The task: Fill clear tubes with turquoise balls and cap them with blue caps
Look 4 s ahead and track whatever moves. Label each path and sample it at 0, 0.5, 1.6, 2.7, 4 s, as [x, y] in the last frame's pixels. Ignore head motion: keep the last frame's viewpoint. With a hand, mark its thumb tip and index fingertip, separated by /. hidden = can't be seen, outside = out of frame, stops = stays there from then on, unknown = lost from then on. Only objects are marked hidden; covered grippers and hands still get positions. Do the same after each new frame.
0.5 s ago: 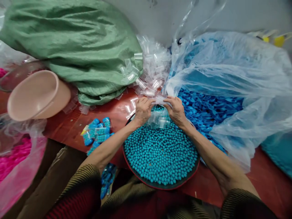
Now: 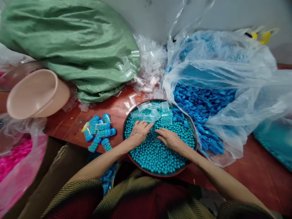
left hand: [149, 130]/[153, 124] [147, 131]/[150, 124] [153, 136]/[150, 131] [154, 151]/[155, 143] [155, 152]/[158, 139]
right hand: [159, 136]/[154, 133] [157, 117]/[154, 113] [167, 144]/[165, 137] [160, 137]/[158, 135] [161, 139]/[158, 139]

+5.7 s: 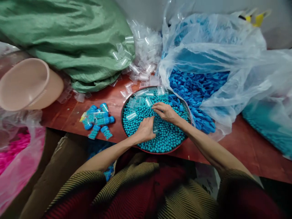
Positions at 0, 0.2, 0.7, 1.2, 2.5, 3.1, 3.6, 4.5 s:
clear tube for turquoise balls: [155, 125] [150, 124] [152, 120] [154, 117] hidden [154, 120] [158, 121] [155, 125]
blue cap: hidden hidden hidden hidden hidden [171, 107] [165, 113] [158, 119]
left hand: [153, 134]/[154, 118] [149, 131]/[149, 117] [150, 129]/[147, 114] [160, 123]/[156, 112] [157, 122]/[153, 109] [156, 125]/[154, 118] [160, 125]/[158, 120] [156, 123]/[155, 121]
right hand: [154, 111]/[150, 111] [154, 105]/[151, 104] [157, 101]/[156, 107] [160, 108]/[154, 109] [146, 111]/[146, 106] [169, 111]/[167, 105] [167, 113]/[168, 112] [161, 117]/[160, 116]

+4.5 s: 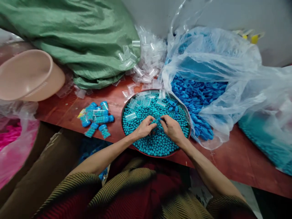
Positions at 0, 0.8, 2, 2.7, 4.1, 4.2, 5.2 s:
clear tube for turquoise balls: [155, 127] [154, 126] [152, 129] [154, 130] [98, 129] stops
blue cap: [158, 121] [158, 122] [154, 125] [154, 123] [99, 124] stops
left hand: [157, 125]/[155, 123] [154, 126]/[154, 124] [155, 127]/[155, 122] [157, 127]/[157, 120] [157, 125]/[156, 119] [157, 126]/[156, 120] [160, 126]/[160, 116]
right hand: [161, 119]/[160, 118] [163, 125]/[158, 120] [160, 130]/[154, 128] [147, 137]/[154, 118] [164, 121]/[164, 120] [164, 122]/[163, 121] [164, 123]/[160, 122]

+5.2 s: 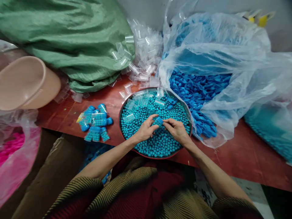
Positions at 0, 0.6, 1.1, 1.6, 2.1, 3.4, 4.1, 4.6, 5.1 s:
clear tube for turquoise balls: [156, 124] [156, 127] [156, 128] [156, 130] [153, 131] [96, 115] stops
blue cap: [159, 121] [159, 125] [158, 126] [156, 123] [152, 126] hidden hidden hidden hidden
left hand: [159, 126]/[159, 115] [160, 127]/[161, 121] [160, 129]/[160, 122] [159, 128]/[160, 119] [155, 128]/[155, 124] [158, 119]/[156, 114] [160, 123]/[159, 118] [160, 120]/[160, 118] [161, 123]/[160, 112]
right hand: [163, 123]/[159, 122] [165, 127]/[161, 126] [161, 124]/[159, 117] [150, 137]/[157, 114] [147, 138]/[150, 119] [170, 130]/[163, 126] [166, 121]/[162, 117] [165, 118]/[164, 118] [163, 119]/[162, 122]

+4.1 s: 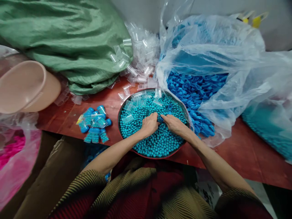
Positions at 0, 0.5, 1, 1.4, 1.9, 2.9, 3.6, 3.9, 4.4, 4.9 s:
clear tube for turquoise balls: [157, 121] [157, 121] [155, 122] [154, 124] [154, 124] [112, 122] [110, 128] stops
blue cap: [160, 118] [160, 118] [158, 118] [157, 121] [157, 122] [116, 120] [114, 126] stops
blue cap: hidden hidden hidden hidden hidden hidden [154, 109] [161, 116] [159, 116] [157, 116]
left hand: [159, 123]/[157, 118] [158, 120]/[159, 119] [159, 124]/[158, 113] [158, 125]/[158, 117] [156, 126]/[156, 117] [117, 121]/[117, 116] [153, 115]/[151, 109] [156, 119]/[152, 114] [156, 118]/[155, 117] [157, 121]/[158, 112]
right hand: [164, 121]/[161, 117] [163, 118]/[162, 118] [161, 119]/[160, 122] [161, 124]/[158, 126] [159, 122]/[155, 114] [167, 111]/[171, 106] [157, 112]/[155, 107] [165, 118]/[161, 116] [163, 118]/[160, 116] [160, 118]/[157, 120]

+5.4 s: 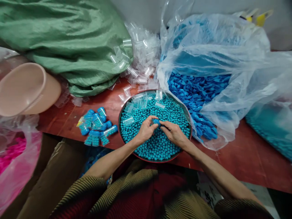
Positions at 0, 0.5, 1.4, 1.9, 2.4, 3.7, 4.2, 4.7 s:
clear tube for turquoise balls: [155, 124] [155, 121] [104, 124] [103, 128] stops
blue cap: [156, 122] [156, 118] [107, 121] [108, 124] stops
clear tube for turquoise balls: hidden hidden hidden [154, 116] [156, 115] [155, 121] [157, 124] [156, 125]
blue cap: hidden hidden hidden hidden [182, 98] [160, 118] [162, 125] [161, 124]
left hand: [158, 125]/[159, 119] [157, 124]/[157, 114] [110, 120]/[107, 114] [156, 118]/[153, 112] [159, 118]/[155, 111] [156, 124]/[158, 115] [158, 127]/[162, 117] [158, 127]/[162, 120]
right hand: [162, 127]/[157, 124] [156, 126]/[155, 114] [153, 119]/[151, 111] [158, 118]/[155, 112] [179, 99]/[181, 96] [163, 119]/[162, 124] [162, 124]/[166, 129] [162, 126]/[165, 131]

